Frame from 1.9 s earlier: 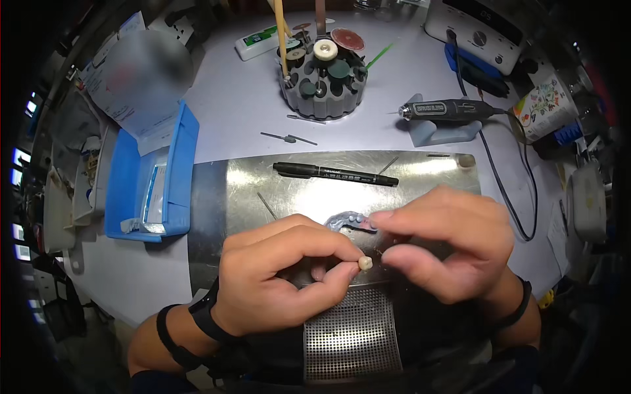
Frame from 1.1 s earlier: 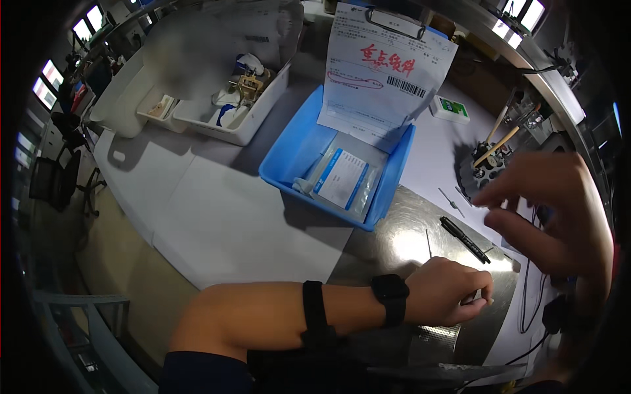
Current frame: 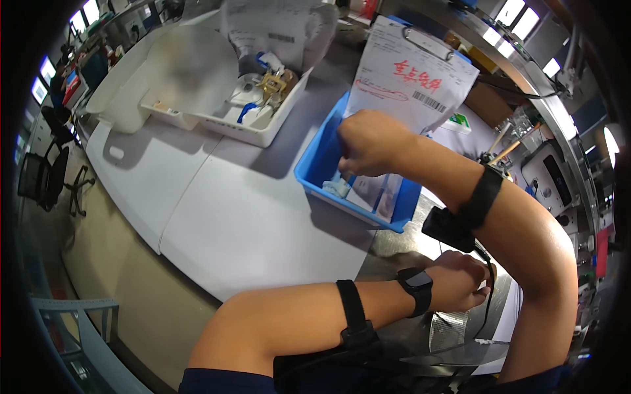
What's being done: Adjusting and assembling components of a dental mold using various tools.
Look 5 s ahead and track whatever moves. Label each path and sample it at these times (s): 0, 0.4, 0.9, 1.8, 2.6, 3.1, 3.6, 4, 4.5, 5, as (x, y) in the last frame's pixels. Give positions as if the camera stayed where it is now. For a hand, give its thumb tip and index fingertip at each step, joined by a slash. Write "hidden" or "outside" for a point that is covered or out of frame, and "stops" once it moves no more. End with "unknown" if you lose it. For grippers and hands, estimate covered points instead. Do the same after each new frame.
ivory dental crown: hidden hidden (486, 266) (469, 281) (476, 292) (473, 297) (474, 303) (476, 303) (468, 283) (469, 286)
thin black driver bit: (512, 255) (512, 255) (512, 255) (512, 255) (512, 255) (512, 255) (512, 255) (512, 255) (500, 254) (496, 260)
left hand: (483, 292)/(482, 285) (483, 275)/(481, 269) (484, 274)/(483, 265) (462, 283)/(463, 274) (463, 293)/(470, 284) (464, 300)/(468, 287) (462, 307)/(469, 292) (462, 302)/(468, 293) (464, 284)/(466, 277) (465, 283)/(468, 278)
right hand: (345, 166)/(352, 151) (519, 194)/(531, 195) (513, 274)/(520, 266) (488, 289)/(492, 284) (479, 297)/(485, 297) (480, 299)/(490, 289) (473, 308)/(487, 295) (479, 307)/(489, 292) (503, 259)/(505, 254) (500, 265)/(501, 261)

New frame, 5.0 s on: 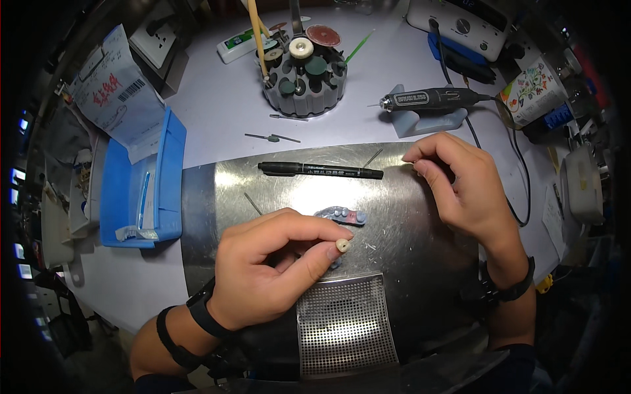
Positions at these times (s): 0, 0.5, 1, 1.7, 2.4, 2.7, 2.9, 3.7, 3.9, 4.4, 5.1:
ivory dental crown: (342, 245) (345, 247) (355, 242) (367, 227) (345, 248) (338, 234) (341, 240) (351, 255) stops
small metal implant abutment: hidden hidden (345, 242) (317, 210) (282, 188) stops
dark gray rotary handpiece: (432, 99) (432, 99) (432, 99) (432, 99) (432, 99) (434, 99) (455, 112) (460, 299) (455, 299) (453, 299) (451, 296)
left hand: (326, 246)/(333, 233) (333, 252)/(340, 238) (337, 250)/(335, 233) (307, 219)/(306, 207) (332, 252)/(342, 217) (324, 239)/(337, 215) (325, 245)/(339, 224) (340, 263)/(355, 238) stops
right hand: (422, 167)/(419, 162) (396, 205)/(390, 181) (361, 252)/(362, 232) (375, 234)/(377, 218) (366, 253)/(360, 234) (450, 97)/(432, 117) (456, 93)/(442, 114) (391, 301)/(407, 273) (382, 300)/(401, 270) (373, 301)/(398, 271) (376, 297)/(400, 269)

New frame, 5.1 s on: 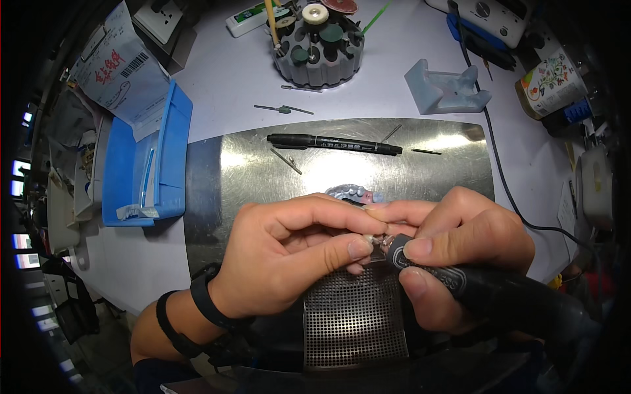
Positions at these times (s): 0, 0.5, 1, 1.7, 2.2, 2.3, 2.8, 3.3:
dark gray rotary handpiece: (483, 290) (483, 289) (485, 291) (491, 297) (488, 292) (489, 300) stops
right hand: (395, 286)/(423, 255) (397, 284)/(424, 255) (399, 286)/(424, 255) (400, 293)/(428, 257) (402, 287)/(424, 252) (400, 291)/(423, 258) (402, 300)/(428, 264) (399, 299)/(424, 263)

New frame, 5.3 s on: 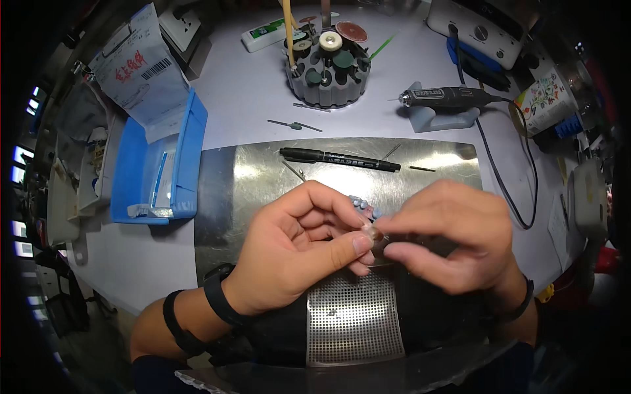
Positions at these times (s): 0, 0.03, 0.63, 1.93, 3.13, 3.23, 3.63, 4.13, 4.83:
ivory dental crown: (368, 230) (374, 224) (441, 147) hidden hidden hidden hidden hidden hidden
left hand: (355, 243)/(346, 215) (357, 246)/(349, 217) (290, 171)/(293, 142) outside outside outside outside outside (296, 174)/(299, 158)
right hand: (395, 243)/(391, 221) (391, 248)/(388, 226) (443, 155)/(446, 146) (443, 152)/(445, 144) (444, 144)/(445, 136) (448, 142)/(449, 135) (450, 147)/(451, 140) (447, 144)/(447, 139) (435, 155)/(437, 147)

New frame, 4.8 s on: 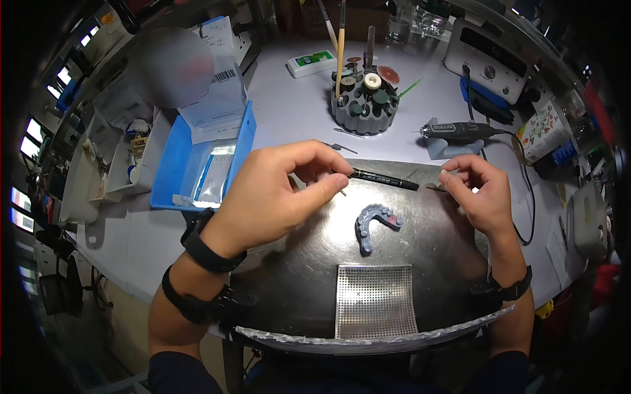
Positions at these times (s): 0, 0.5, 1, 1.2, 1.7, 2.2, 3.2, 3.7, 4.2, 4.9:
ivory dental crown: hidden (428, 185) (422, 190) (426, 194) (413, 241) (409, 246) (407, 242) stops
left hand: (340, 181)/(341, 170) (340, 190)/(325, 180) (339, 191)/(329, 183) (357, 186)/(350, 179) (387, 249)/(390, 226) (385, 256)/(389, 229) (381, 250)/(383, 231) (388, 252)/(391, 233) (388, 251)/(391, 237) (387, 250)/(388, 232)
right hand: (444, 177)/(446, 170) (437, 187)/(440, 178) (431, 192)/(433, 183) (428, 203)/(429, 191) (412, 251)/(414, 231) (407, 262)/(412, 236) (409, 246)/(409, 227) (411, 247)/(414, 227) stops

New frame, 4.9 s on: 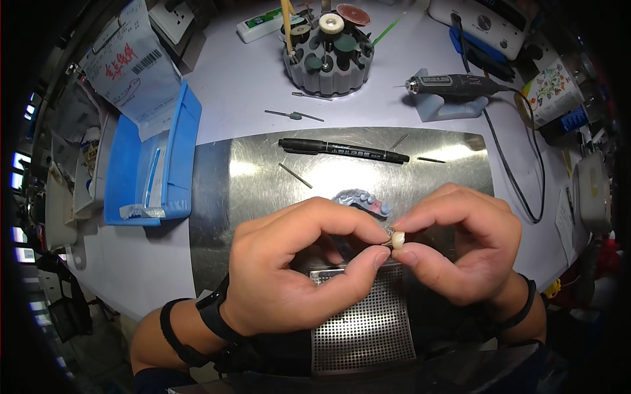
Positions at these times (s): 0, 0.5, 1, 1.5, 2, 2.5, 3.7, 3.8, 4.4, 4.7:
ivory dental crown: (398, 239) (392, 237) (390, 242) (393, 241) (398, 240) (396, 243) (396, 239) (396, 239) (388, 248) (389, 250)
right hand: (400, 256)/(406, 224) (395, 253)/(401, 222) (396, 250)/(403, 227) (396, 255)/(402, 226) (396, 250)/(406, 222) (398, 246)/(404, 223) (401, 248)/(403, 225) (402, 249)/(404, 225) (391, 255)/(395, 230) (395, 256)/(397, 235)

